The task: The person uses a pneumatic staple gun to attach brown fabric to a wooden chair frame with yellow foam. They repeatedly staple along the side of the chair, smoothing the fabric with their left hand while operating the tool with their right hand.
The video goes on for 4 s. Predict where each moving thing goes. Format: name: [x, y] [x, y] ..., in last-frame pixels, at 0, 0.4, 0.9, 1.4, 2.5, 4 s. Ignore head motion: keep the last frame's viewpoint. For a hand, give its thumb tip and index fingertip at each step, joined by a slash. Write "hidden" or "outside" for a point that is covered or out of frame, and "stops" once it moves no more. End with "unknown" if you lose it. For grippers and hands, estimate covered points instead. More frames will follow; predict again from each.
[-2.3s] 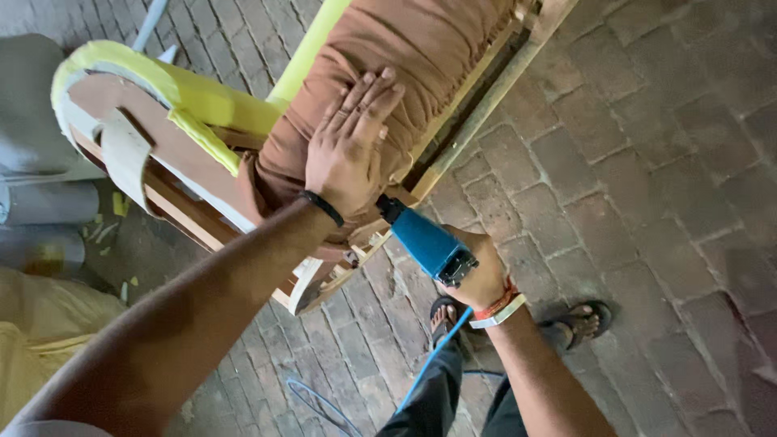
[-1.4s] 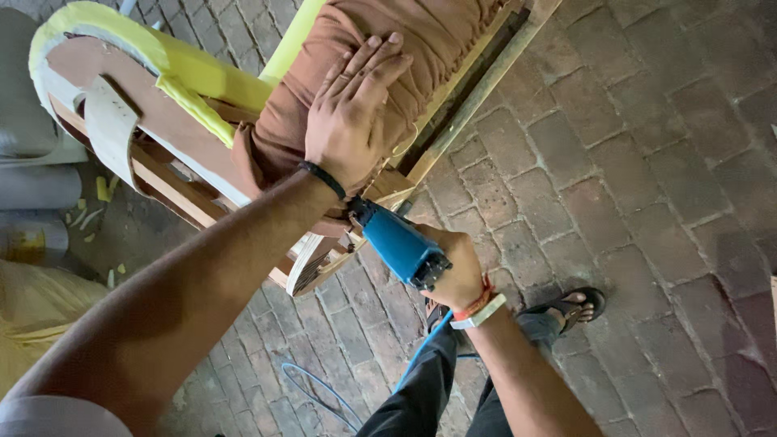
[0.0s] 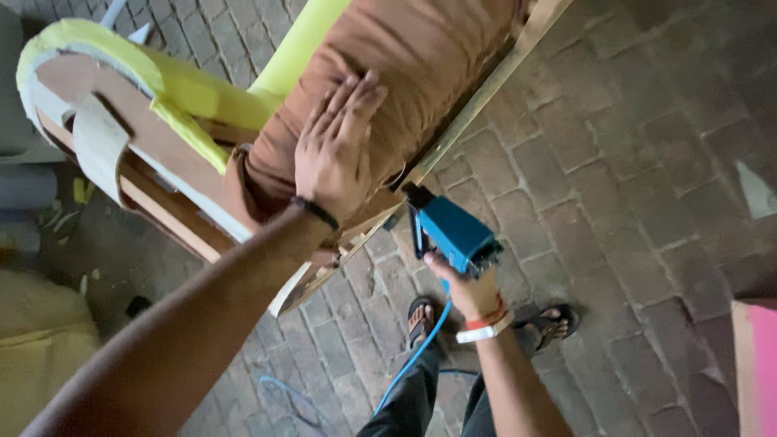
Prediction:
blue pneumatic staple gun: [454, 233] [539, 205] outside hidden hidden hidden
brown fabric cover: [388, 91] outside outside hidden hidden hidden
left hand: [363, 125]/[378, 90] [381, 150]/[384, 101] [388, 170]/[381, 124] outside outside unknown
right hand: [430, 259]/[433, 241] [518, 222]/[495, 193] outside unknown

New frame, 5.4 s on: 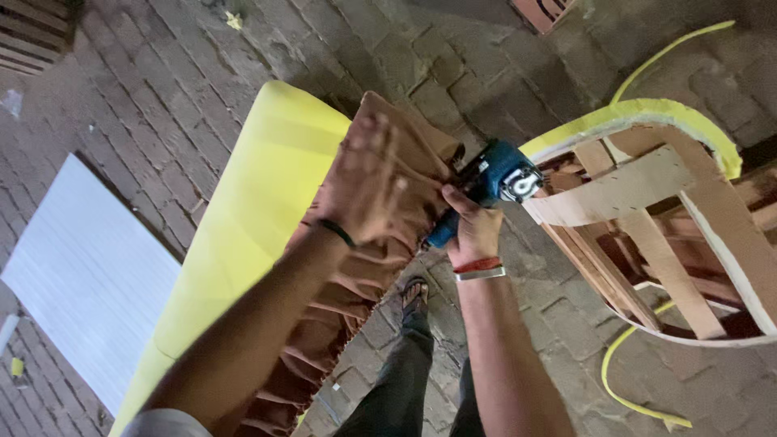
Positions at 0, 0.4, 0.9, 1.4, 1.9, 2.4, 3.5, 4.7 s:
blue pneumatic staple gun: [488, 185] [474, 166] [476, 191] [468, 191] [461, 204] [434, 219] [464, 221] [431, 243]
brown fabric cover: [358, 261] [362, 225] [383, 215] [387, 222] [382, 248] [340, 257] [372, 251] [379, 281]
left hand: [408, 184]/[401, 125] [431, 189]/[420, 132] [425, 180]/[418, 122] [418, 183]/[417, 115] [416, 197]/[421, 120] [287, 192]/[291, 181] [399, 228]/[395, 169] [397, 235]/[393, 167]
right hand: [443, 187]/[458, 176] [430, 176]/[446, 151] [463, 213]/[468, 189] [455, 220]/[454, 197] [451, 233]/[454, 204] [385, 232]/[396, 237] [440, 240]/[452, 216] [422, 268]/[433, 241]

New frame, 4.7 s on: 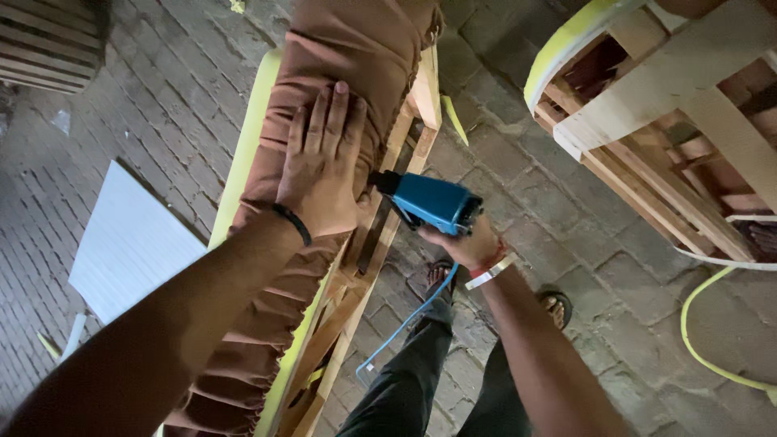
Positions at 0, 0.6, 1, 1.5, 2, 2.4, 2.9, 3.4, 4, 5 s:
blue pneumatic staple gun: [430, 203] [458, 215] [430, 238] [443, 198] [443, 140] [457, 154] [448, 195] [462, 209] [448, 224] [421, 248]
brown fabric cover: [297, 218] [307, 209] [310, 209] [303, 212] [302, 214] [307, 200] [310, 198] [310, 203] [305, 220] [312, 239]
left hand: [375, 189]/[353, 99] [376, 155]/[331, 73] [371, 146]/[325, 62] [347, 141]/[340, 85] [345, 147]/[348, 110] [367, 149]/[350, 111] [361, 153]/[344, 118] [359, 150]/[342, 119] [368, 154]/[343, 104] [285, 256]/[264, 202]
right hand: [421, 233]/[432, 201] [433, 243]/[435, 238] [406, 263]/[405, 256] [402, 215]/[412, 210] [398, 161]/[399, 162] [427, 187]/[444, 168] [437, 229]/[439, 211] [440, 237]/[440, 241] [414, 246]/[418, 243] [362, 275]/[389, 251]

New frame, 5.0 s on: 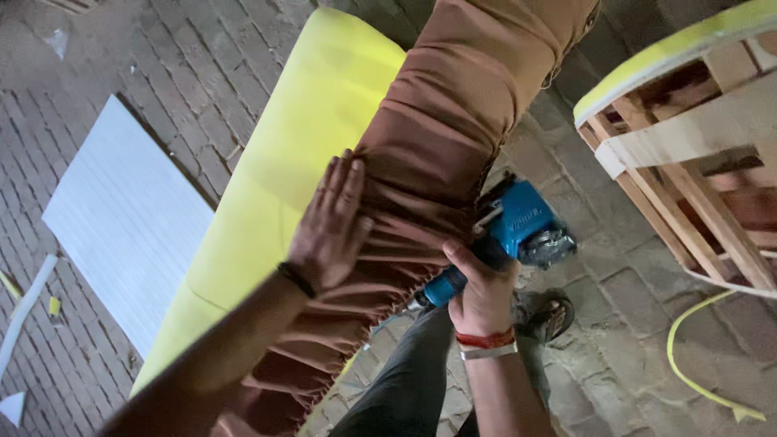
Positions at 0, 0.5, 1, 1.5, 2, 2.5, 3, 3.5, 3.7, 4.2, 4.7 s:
blue pneumatic staple gun: [512, 231] [508, 199] [496, 194] [504, 205] [483, 233] [468, 250] [433, 282] [454, 284] [434, 285] [456, 287] [449, 253]
brown fabric cover: [401, 206] [405, 189] [388, 218] [376, 216] [369, 229] [362, 246] [338, 283] [349, 280] stops
left hand: [371, 220]/[356, 161] [436, 231]/[427, 169] [448, 221]/[441, 156] [433, 224]/[444, 160] [427, 229]/[440, 163] [421, 252]/[437, 163] [283, 232]/[283, 200] [315, 261]/[309, 216] [318, 259]/[311, 214] [385, 282]/[376, 227] [404, 289]/[403, 237]
right hand: [447, 249]/[473, 229] [458, 217]/[475, 205] [460, 217]/[467, 206] [487, 221]/[489, 217] [467, 251]/[478, 231] [455, 270]/[467, 249] [381, 292]/[393, 294] [408, 295]/[419, 289] [384, 296]/[392, 300] [405, 296]/[432, 271] [410, 275]/[416, 265]

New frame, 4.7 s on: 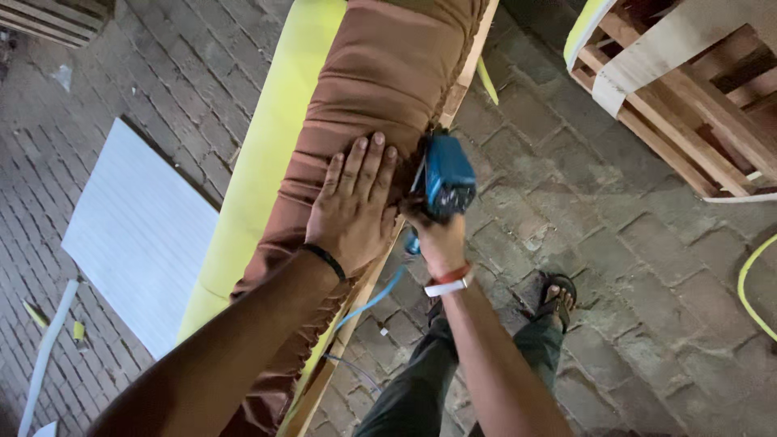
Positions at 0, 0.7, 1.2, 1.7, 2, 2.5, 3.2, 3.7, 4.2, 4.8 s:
blue pneumatic staple gun: [442, 180] [462, 196] [444, 222] [435, 238] [450, 251] [407, 260] [411, 245] [426, 251] [417, 240] [431, 243]
brown fabric cover: [340, 200] [333, 205] [328, 221] [325, 230] [330, 248] [305, 273] [300, 278] [321, 257] [317, 253] [304, 275]
left hand: [395, 208]/[387, 149] [385, 214]/[383, 144] [386, 224]/[381, 144] [390, 228]/[389, 143] [363, 207]/[353, 142] [273, 319]/[261, 289] [322, 372]/[318, 367] [283, 226]/[257, 187] [367, 272]/[349, 219] [360, 268]/[341, 210]
right hand: [405, 208]/[409, 197] [442, 223]/[447, 205] [432, 250]/[434, 229] [425, 267]/[422, 253] [424, 270]/[422, 270] [352, 286]/[375, 263] [364, 273]/[394, 244] [376, 284]/[389, 261] [376, 260]/[399, 243] [410, 265]/[413, 265]

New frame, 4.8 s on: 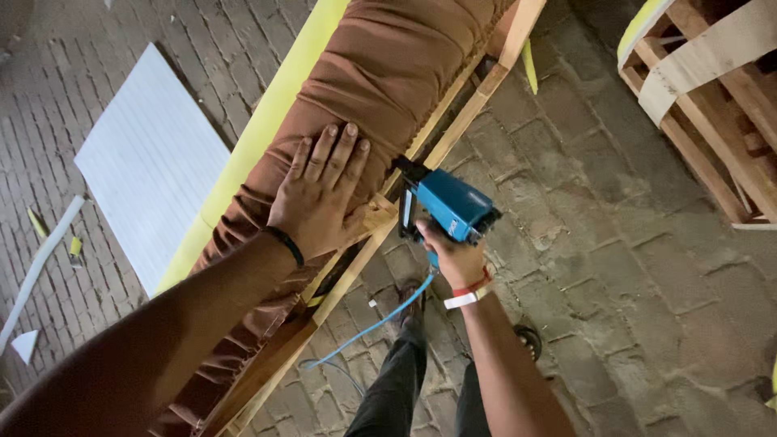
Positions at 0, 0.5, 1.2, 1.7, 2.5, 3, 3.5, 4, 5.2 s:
blue pneumatic staple gun: [447, 205] [430, 220] [417, 247] [359, 266] [398, 281] [416, 279] [399, 279] [380, 303] [330, 320]
brown fabric cover: [310, 200] [299, 215] [289, 239] [277, 259] [274, 273] [282, 262] [268, 279] [260, 291] [236, 324]
left hand: [368, 212]/[361, 143] [365, 215]/[363, 138] [371, 245]/[368, 138] [229, 235]/[243, 216] [337, 291]/[329, 235] [327, 282]/[327, 231] [324, 282]/[323, 228] [316, 288]/[322, 226] [212, 284]/[212, 244]
right hand: [420, 224]/[423, 225] [411, 239]/[412, 229] [399, 265]/[403, 266] [303, 278]/[334, 260] [348, 282]/[369, 273] [388, 292]/[393, 295] [378, 301]/[377, 287] [357, 326]/[359, 308] [274, 334]/[300, 316]

